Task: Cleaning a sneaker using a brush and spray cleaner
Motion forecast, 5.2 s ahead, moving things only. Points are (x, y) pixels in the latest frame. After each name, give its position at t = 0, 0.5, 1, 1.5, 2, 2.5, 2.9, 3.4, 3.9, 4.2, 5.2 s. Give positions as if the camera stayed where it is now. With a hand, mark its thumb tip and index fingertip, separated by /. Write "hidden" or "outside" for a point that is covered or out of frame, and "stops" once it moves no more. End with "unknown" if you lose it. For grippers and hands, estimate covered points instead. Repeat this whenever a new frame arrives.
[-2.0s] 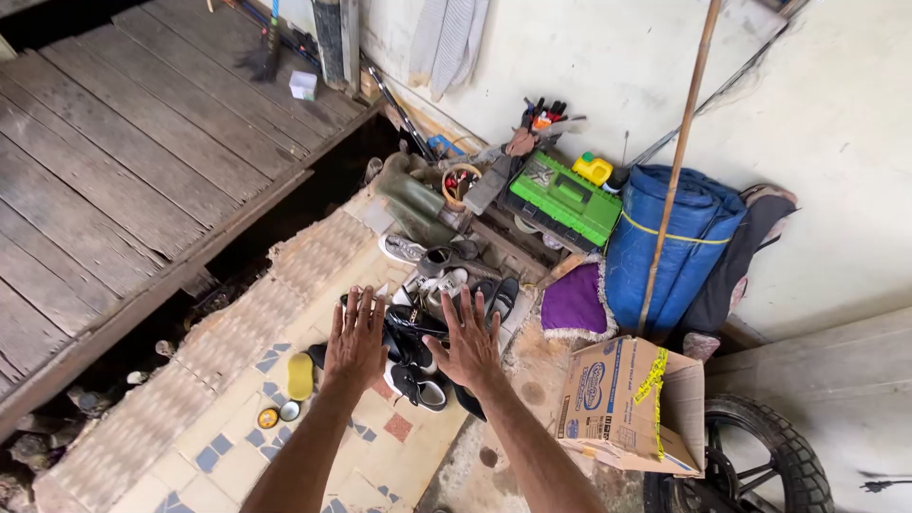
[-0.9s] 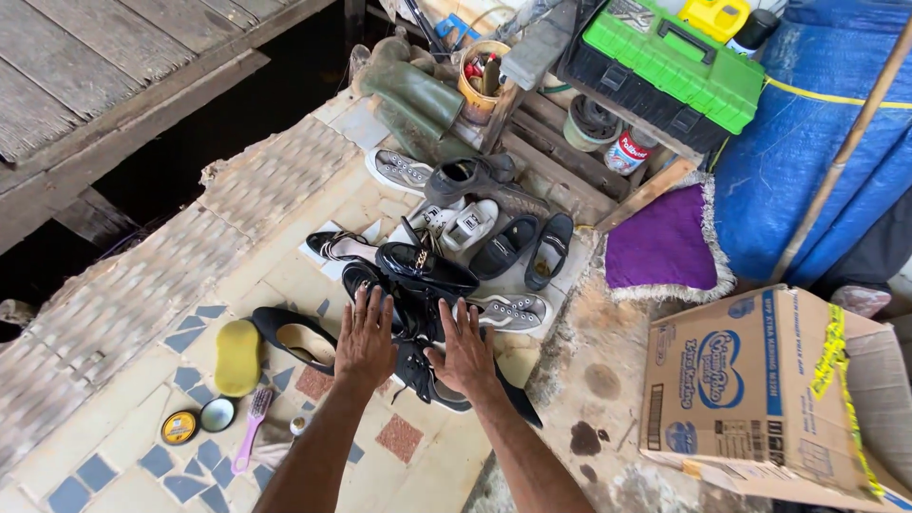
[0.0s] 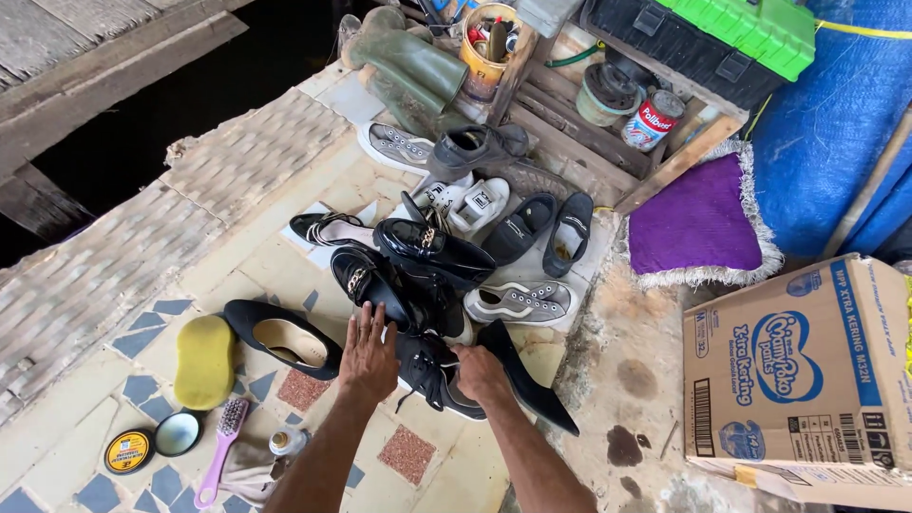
black sneaker with white sole: (439, 375) (444, 374) (458, 361) (430, 270) (397, 210) (164, 128) (269, 133) (99, 121) outside outside hidden
left hand: (398, 363)/(390, 320) (401, 370)/(393, 324) (400, 362)/(381, 319) (414, 282)/(402, 254) (415, 275)/(337, 159) (266, 238)/(231, 159) (302, 221)/(231, 104) (226, 195)/(159, 89) (32, 243)/outside outside outside
right hand: (461, 372)/(454, 348) (470, 363)/(463, 342) (496, 327)/(486, 312) (490, 259)/(493, 233) (450, 222)/(479, 194) (316, 228)/(326, 183) (359, 218)/(344, 196) (277, 225)/(312, 154) (73, 218)/(137, 110) (52, 309)/(114, 170) (66, 354)/(133, 163)

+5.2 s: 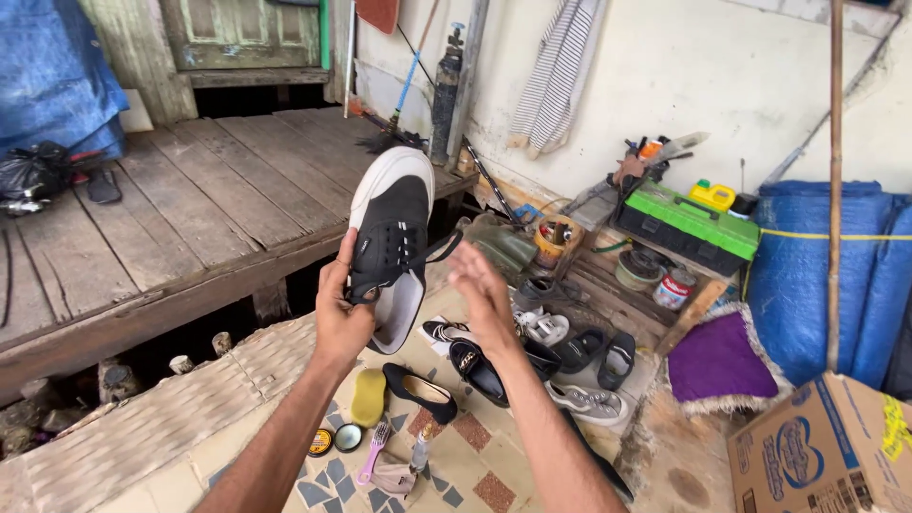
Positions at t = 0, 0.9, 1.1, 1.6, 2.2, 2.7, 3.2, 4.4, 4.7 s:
black sneaker with white sole: (389, 248) (401, 272) (415, 269) (387, 234) (412, 234) (402, 222) (409, 243) (442, 270) (442, 250)
left hand: (370, 294)/(353, 230) (367, 307)/(362, 249) (389, 301)/(375, 249) (360, 254)/(383, 248) (400, 272)/(371, 223) (405, 278)/(356, 219) (411, 310)/(369, 246) (433, 335)/(425, 250) (444, 374)/(474, 311)
right hand: (454, 274)/(464, 239) (506, 243)/(516, 227) (462, 261)/(467, 236) (425, 325)/(435, 266) (422, 292)/(440, 255) (424, 279)/(423, 292) (432, 261)/(422, 268) (472, 269)/(458, 263) (484, 259)/(468, 261)

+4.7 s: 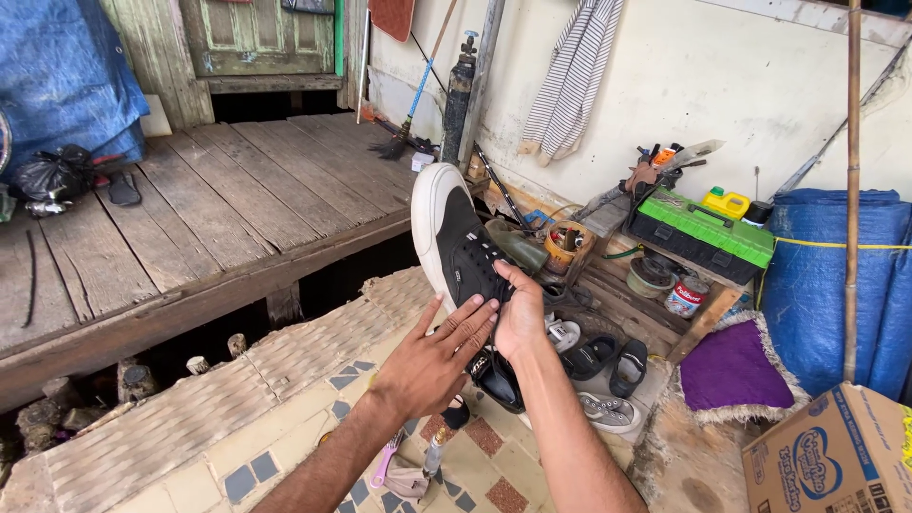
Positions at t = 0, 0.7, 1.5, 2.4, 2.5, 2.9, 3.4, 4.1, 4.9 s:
black sneaker with white sole: (459, 254) (445, 277) (437, 277) (431, 265) (436, 264) (484, 257) (470, 260) (436, 228) (445, 245)
left hand: (460, 378)/(492, 315) (430, 349)/(447, 254) (399, 336)/(410, 245) (401, 325)/(422, 235) (406, 336)/(433, 244) (431, 374)/(468, 307) (456, 310)/(425, 239) (427, 283)/(417, 262) (438, 284)/(423, 282)
right hand: (501, 262)/(485, 264) (458, 283)/(447, 279) (468, 270)/(456, 269) (470, 268)/(443, 259) (475, 266)/(450, 256) (523, 265)/(501, 250) (509, 268)/(484, 254) (467, 296)/(469, 276) (448, 330)/(457, 294)

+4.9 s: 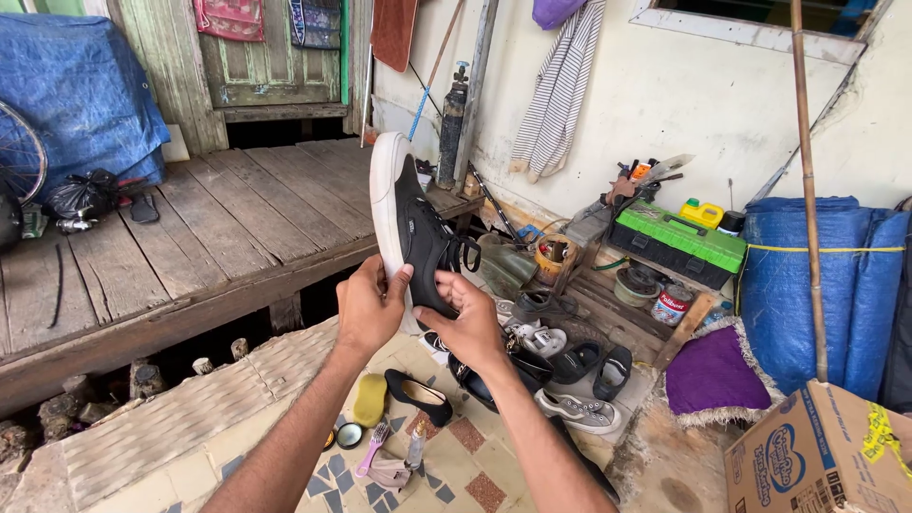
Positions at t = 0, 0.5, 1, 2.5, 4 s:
black sneaker with white sole: (415, 235) (407, 224) (395, 219) (381, 245) (389, 269)
left hand: (408, 267)/(397, 268) (399, 268)/(383, 259) (387, 264)/(370, 249) (363, 255)/(352, 278) (396, 283)/(386, 251)
right hand: (417, 308)/(427, 278) (440, 267)/(428, 271) (448, 244)/(426, 262) (420, 269)/(412, 288) (419, 262)/(403, 263)

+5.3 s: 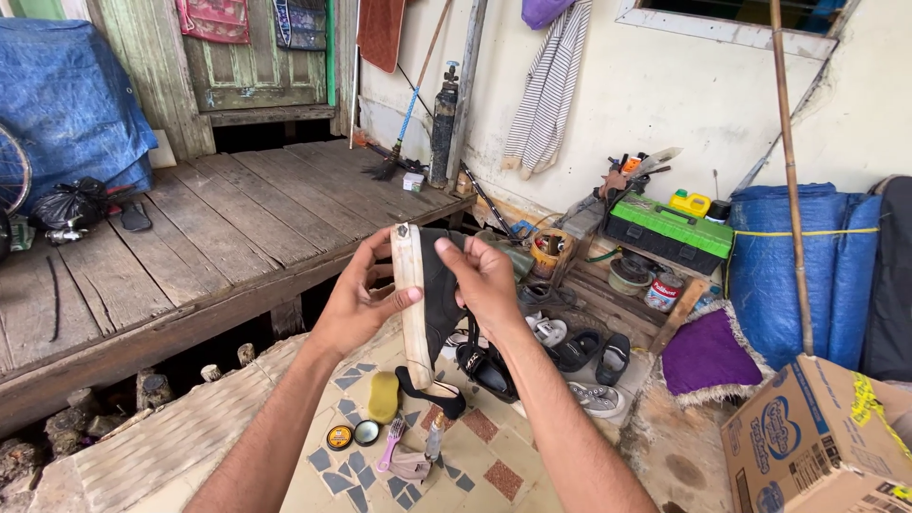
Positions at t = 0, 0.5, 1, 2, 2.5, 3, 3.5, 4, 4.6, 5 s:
black sneaker with white sole: (426, 299) (415, 292) (383, 290) (397, 291) (399, 290) (393, 287) (392, 291) (394, 291) (395, 287) (395, 304)
left hand: (419, 294)/(395, 230) (403, 268)/(382, 208) (376, 269)/(342, 219) (398, 269)/(356, 220) (400, 272)/(363, 219) (381, 267)/(352, 215) (385, 270)/(353, 220) (388, 271)/(356, 220) (385, 274)/(356, 228) (402, 322)/(372, 285)
right hand: (447, 241)/(441, 252) (411, 263)/(408, 252) (412, 265)/(428, 225) (412, 274)/(416, 257) (405, 269)/(417, 262) (471, 234)/(462, 243) (449, 268)/(460, 275) (425, 277)/(463, 212) (414, 286)/(420, 277) (424, 283)/(421, 282)

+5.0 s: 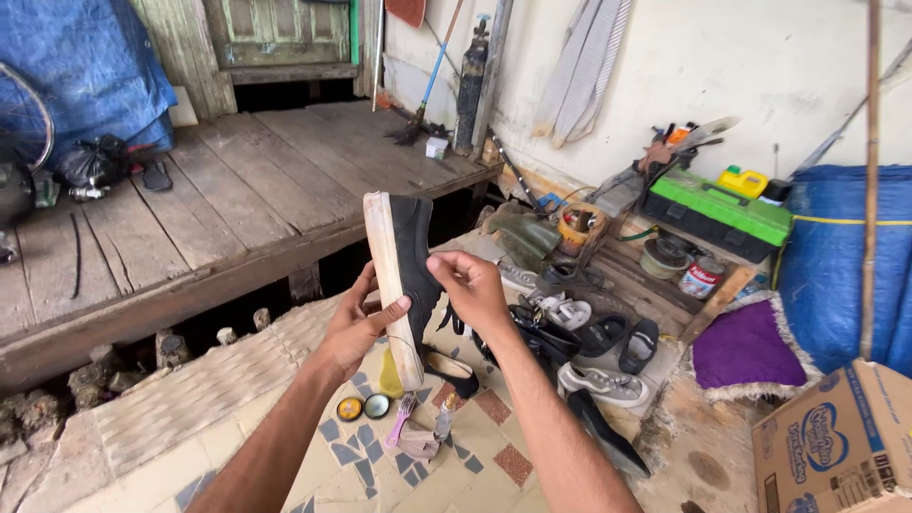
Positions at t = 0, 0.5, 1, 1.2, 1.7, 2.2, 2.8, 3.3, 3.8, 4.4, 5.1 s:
black sneaker with white sole: (400, 282) (381, 339) (363, 377) (369, 379) (371, 385) (356, 359) (342, 240) (317, 235) (320, 264) (330, 262) (285, 223)
pink shoe brush: (400, 420) (400, 420) (400, 420) (401, 412) (402, 412) (407, 361) (436, 229) (393, 239) (466, 171) (428, 190) (387, 239)
left hand: (406, 302)/(378, 260) (383, 357)/(359, 326) (365, 389)/(349, 370) (370, 392)/(353, 376) (373, 396)/(356, 382) (359, 373)/(340, 354) (358, 270)/(319, 225) (335, 270)/(298, 217) (318, 303)/(295, 237) (330, 300)/(306, 235) (306, 261)/(272, 212)
right hand: (433, 260)/(430, 259) (420, 334)/(418, 334) (410, 422)/(411, 415) (407, 437)/(413, 434) (403, 438)/(425, 419) (412, 384)/(416, 385) (440, 223)/(430, 230) (408, 233)/(406, 241) (473, 184)/(475, 186) (425, 211)/(432, 207) (398, 242)/(404, 245)

